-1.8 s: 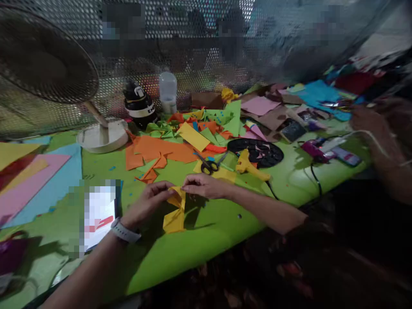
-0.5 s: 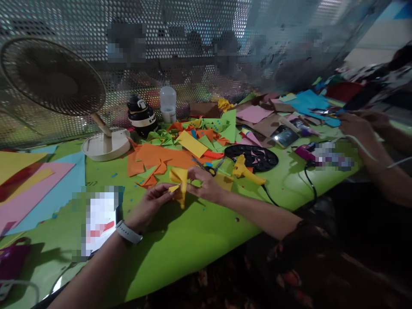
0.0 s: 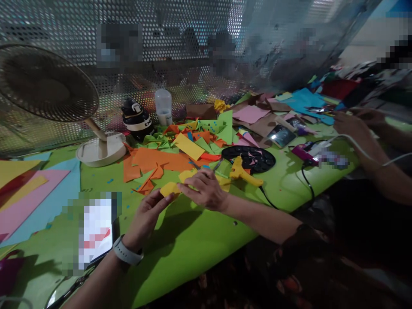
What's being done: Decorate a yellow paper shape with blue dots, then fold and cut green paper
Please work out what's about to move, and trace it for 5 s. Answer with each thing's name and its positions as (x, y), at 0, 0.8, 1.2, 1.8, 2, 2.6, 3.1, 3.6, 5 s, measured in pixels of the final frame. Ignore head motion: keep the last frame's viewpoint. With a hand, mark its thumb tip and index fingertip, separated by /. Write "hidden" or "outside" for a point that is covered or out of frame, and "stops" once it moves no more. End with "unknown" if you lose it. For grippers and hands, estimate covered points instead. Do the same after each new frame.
folded yellow paper shape: (177, 185) (189, 230) (191, 187) (201, 181) (200, 188) (188, 192) (183, 199) (180, 195) (169, 192)
yellow hot glue gun: (240, 171) (240, 171) (240, 171) (240, 171) (240, 171) (240, 171) (240, 169) (241, 168) (206, 190)
left hand: (170, 196)/(172, 192) (183, 198)/(177, 208) (178, 186)/(183, 186) (188, 198)/(188, 194) (183, 196)/(182, 195) (172, 198)/(168, 199) (172, 200)/(167, 201) (168, 197)/(165, 197) (163, 200)/(157, 198)
right hand: (188, 188)/(176, 185) (185, 217)/(189, 215) (197, 176)/(198, 182) (212, 183)/(210, 182) (213, 189)/(212, 188) (219, 187)/(213, 184) (243, 180)/(246, 170) (229, 173)/(228, 174) (195, 209)/(195, 202)

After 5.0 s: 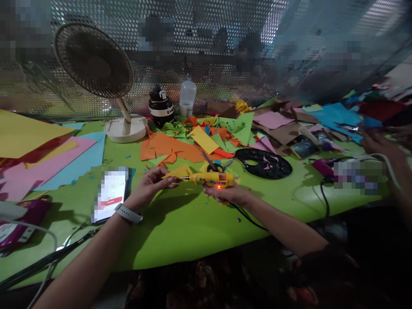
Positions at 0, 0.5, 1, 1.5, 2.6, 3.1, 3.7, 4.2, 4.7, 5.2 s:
folded yellow paper shape: (181, 173) (182, 178) (185, 185) (184, 186) (185, 189) (185, 189) (188, 185) (193, 187) stops
yellow hot glue gun: (216, 179) (217, 176) (218, 181) (216, 182) (214, 183) (215, 183) (225, 195) (258, 167) (255, 166) (257, 160)
left hand: (174, 179)/(169, 177) (173, 176)/(172, 177) (173, 183)/(176, 183) (172, 184)/(175, 184) (173, 186)/(176, 186) (174, 186)/(176, 186) (174, 184)/(177, 185) (178, 186)/(178, 188) (176, 186)/(178, 187) (184, 160)/(184, 158)
right hand: (203, 193)/(203, 188) (206, 188)/(207, 187) (205, 195)/(201, 187) (203, 196)/(204, 192) (202, 198)/(198, 190) (201, 198)/(197, 189) (217, 208)/(226, 198) (257, 174)/(259, 168) (260, 175)/(261, 167) (213, 171)/(217, 168)

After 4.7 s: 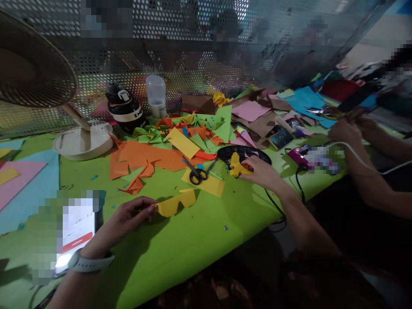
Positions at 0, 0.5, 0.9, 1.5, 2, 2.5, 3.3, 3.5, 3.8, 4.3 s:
black-handled scissors: (196, 173) (195, 173) (199, 171) (205, 157) (209, 152) (209, 153) (207, 179) (206, 183) (206, 185) (206, 178)
left hand: (156, 209)/(159, 207) (160, 180)/(161, 175) (181, 163)/(180, 162) (188, 162)/(189, 161) (190, 161)/(191, 160) (188, 161)/(189, 162) (188, 163)/(189, 163) (188, 162)/(189, 163) (187, 161)/(188, 163) (188, 173)/(190, 164)
right hand: (242, 175)/(243, 167) (196, 180)/(201, 174) (202, 179)/(206, 176) (209, 165)/(208, 165) (212, 159)/(211, 160) (211, 160)/(213, 160) (209, 175)/(208, 176) (206, 181)/(204, 179) (205, 190)/(205, 187) (201, 170)/(201, 180)

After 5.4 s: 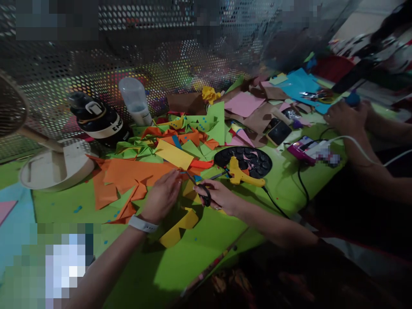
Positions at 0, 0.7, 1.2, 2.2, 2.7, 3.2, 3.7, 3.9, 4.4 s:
black-handled scissors: (200, 189) (198, 217) (198, 218) stops
left hand: (181, 182)/(181, 172) (171, 200)/(174, 199) (170, 204)/(175, 204) (171, 204)/(175, 204) (171, 204)/(175, 203) (172, 204)/(174, 204) (172, 205)/(174, 205) (170, 204)/(173, 204) (168, 205)/(171, 204)
right hand: (193, 189)/(197, 192) (192, 232)/(194, 216) (193, 236)/(194, 220) (194, 235)/(196, 221) (193, 235)/(196, 220) (194, 234)/(197, 219) (194, 234)/(197, 220) (194, 232)/(197, 218) (195, 237)/(195, 220)

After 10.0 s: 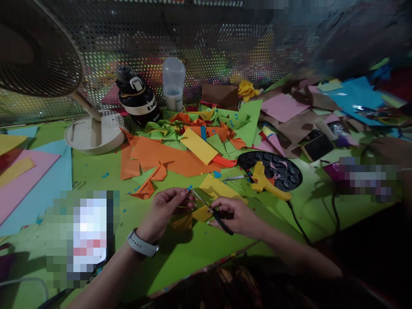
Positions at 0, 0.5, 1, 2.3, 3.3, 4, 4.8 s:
black-handled scissors: (215, 214) (215, 214) (214, 213) (215, 218) (224, 200) (218, 206) (213, 203)
left hand: (190, 191)/(191, 194) (191, 193)/(192, 196) (191, 193)/(191, 197) (193, 195)/(192, 199) (174, 190)/(180, 183) (180, 196)/(181, 195) (181, 195)/(183, 195)
right hand: (209, 228)/(210, 215) (209, 229)/(210, 216) (209, 229)/(211, 216) (210, 230)/(210, 218) (217, 210)/(217, 198) (208, 212)/(211, 210) (203, 212)/(209, 208)

